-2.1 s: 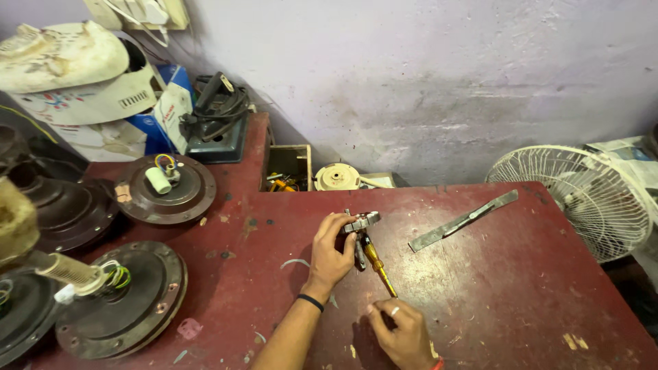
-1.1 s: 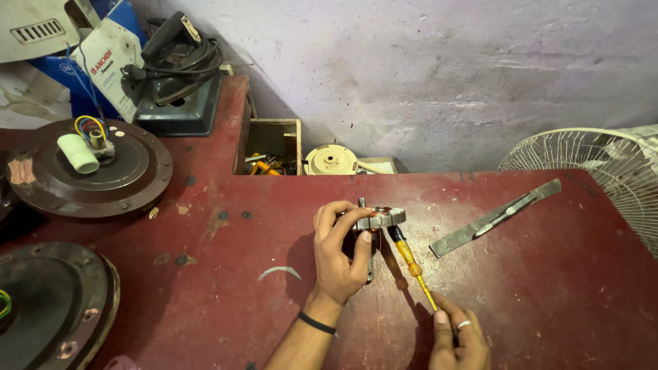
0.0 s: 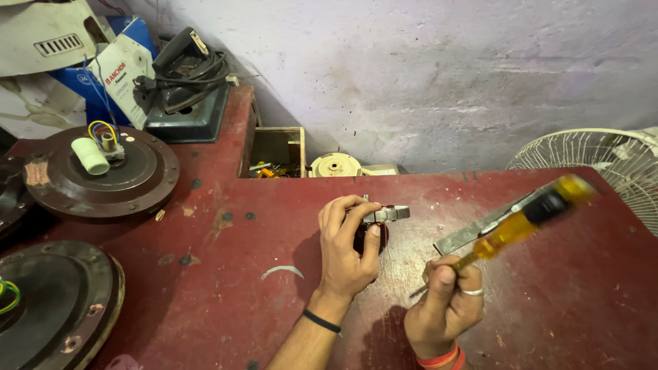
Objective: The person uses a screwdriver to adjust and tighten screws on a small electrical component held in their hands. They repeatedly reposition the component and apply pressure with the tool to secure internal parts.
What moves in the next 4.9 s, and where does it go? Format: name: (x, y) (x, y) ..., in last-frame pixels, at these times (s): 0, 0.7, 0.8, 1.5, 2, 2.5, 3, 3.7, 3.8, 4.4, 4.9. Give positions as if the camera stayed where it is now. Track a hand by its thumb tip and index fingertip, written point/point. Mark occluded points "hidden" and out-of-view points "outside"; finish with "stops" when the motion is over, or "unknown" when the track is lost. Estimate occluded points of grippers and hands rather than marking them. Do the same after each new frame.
yellow screwdriver with black tape: (485, 248) (464, 287) (464, 288) (460, 288) (450, 290) (496, 295) (437, 229) (414, 248) stops
right hand: (446, 269)/(437, 264) (411, 254)/(415, 245) (411, 253)/(413, 244) (408, 253)/(411, 244) (401, 250)/(404, 243) (446, 252)/(443, 247) (430, 249)/(445, 264) (392, 242)/(396, 250) (387, 238)/(393, 243) (397, 274)/(409, 280) (382, 225)/(381, 216)

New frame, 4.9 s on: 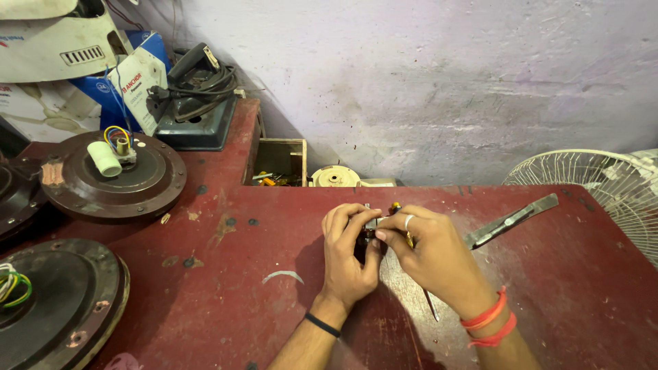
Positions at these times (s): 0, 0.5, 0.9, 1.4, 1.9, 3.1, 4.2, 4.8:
left hand: (376, 243)/(376, 214) (371, 233)/(366, 207) (373, 229)/(377, 213) (378, 236)/(373, 214) (378, 236)/(374, 215) (374, 234)/(374, 215) (384, 240)/(373, 218) (375, 238)/(368, 210)
right hand: (380, 233)/(379, 224) (375, 213)/(378, 207) (389, 206)/(391, 209) (387, 257)/(399, 261) (389, 312)/(394, 305) (402, 234)/(411, 232) (392, 249)/(389, 239) (376, 220)/(376, 210)

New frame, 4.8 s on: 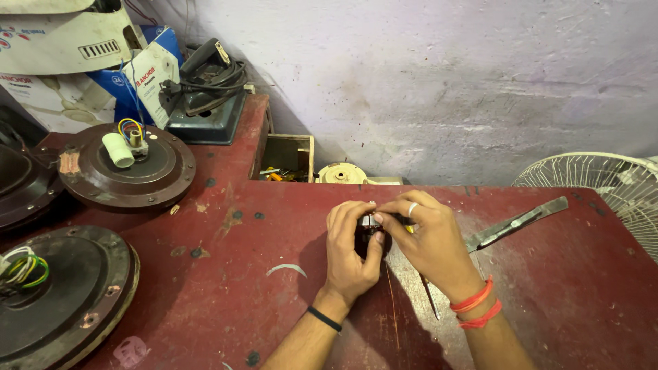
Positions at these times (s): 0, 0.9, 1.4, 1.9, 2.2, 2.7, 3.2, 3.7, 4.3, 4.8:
small motor stator with copper windings: (370, 223) (377, 223) (382, 223) stops
yellow screwdriver with black tape: (423, 275) (423, 275) (423, 275) (423, 275) (423, 275) (427, 223) (456, 224) (434, 240) (432, 248) (455, 239)
right hand: (380, 217)/(379, 207) (392, 228)/(404, 231) (398, 259)/(404, 266) (393, 284)/(396, 288) (406, 297)/(416, 297) (430, 248)/(432, 255) (410, 223)/(418, 224) (405, 241)/(415, 239) (400, 242)/(415, 242) (411, 237)/(424, 235)

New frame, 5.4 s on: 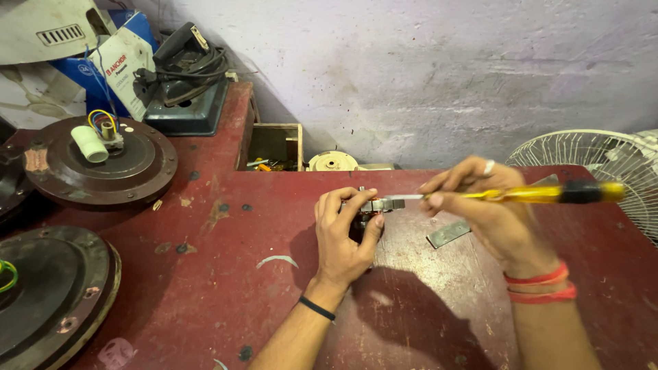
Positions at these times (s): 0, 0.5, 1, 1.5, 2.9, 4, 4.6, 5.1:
small motor stator with copper windings: (375, 208) (371, 209) (371, 210) (371, 215) (363, 216) (368, 213) stops
yellow screwdriver with black tape: (491, 195) (491, 161) (415, 219) (401, 264) stops
left hand: (383, 217)/(371, 195) (376, 214)/(366, 200) (365, 221)/(362, 194) (368, 224)/(359, 206) (362, 227)/(361, 198) (361, 215)/(368, 199) (367, 220)/(365, 198) (356, 216)/(354, 206)
right hand: (436, 198)/(440, 189) (439, 177)/(434, 175) (415, 253)/(434, 254) (406, 243)/(417, 246) (371, 211)/(373, 206) (381, 217)/(386, 213) (383, 219)/(386, 218) (380, 223)/(386, 222)

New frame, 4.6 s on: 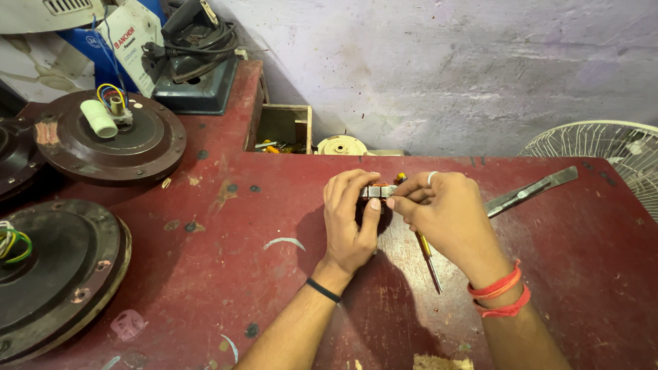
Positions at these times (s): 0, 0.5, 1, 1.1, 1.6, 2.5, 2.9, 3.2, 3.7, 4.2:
left hand: (378, 200)/(377, 178) (367, 197)/(365, 186) (365, 194)/(369, 185) (366, 195)/(370, 186) (371, 200)/(369, 179) (365, 200)/(369, 183) (377, 203)/(376, 179) (379, 204)/(378, 179) (387, 202)/(382, 182) (379, 201)/(373, 178)
right hand: (394, 200)/(398, 200) (391, 205)/(397, 204) (389, 206)/(394, 201) (387, 203)/(396, 197) (382, 202)/(386, 174) (382, 208)/(382, 178) (384, 211)/(400, 189) (399, 222)/(411, 228) (398, 239)/(407, 242) (412, 213)/(410, 197)

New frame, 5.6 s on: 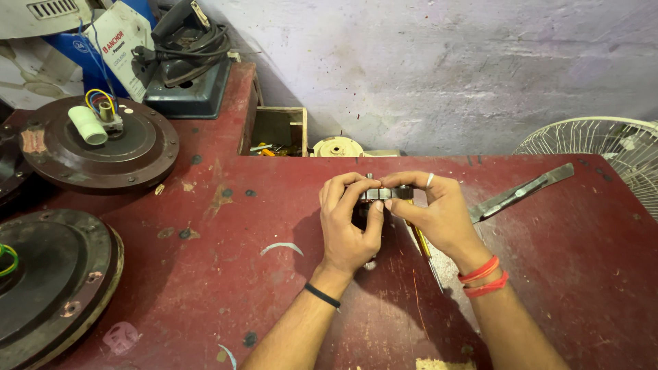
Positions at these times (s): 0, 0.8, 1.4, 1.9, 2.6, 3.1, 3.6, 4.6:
left hand: (379, 204)/(376, 186) (371, 201)/(361, 176) (376, 206)/(375, 180) (380, 209)/(378, 186) (385, 212)/(377, 187) (373, 211)/(376, 184) (368, 198)/(369, 177) (365, 204)/(369, 182)
right hand: (390, 202)/(385, 184) (392, 210)/(387, 192) (389, 212)/(387, 199) (413, 205)/(411, 195) (399, 272)/(394, 271) (379, 194)/(379, 185) (382, 182)/(385, 181) (384, 217)/(388, 226)

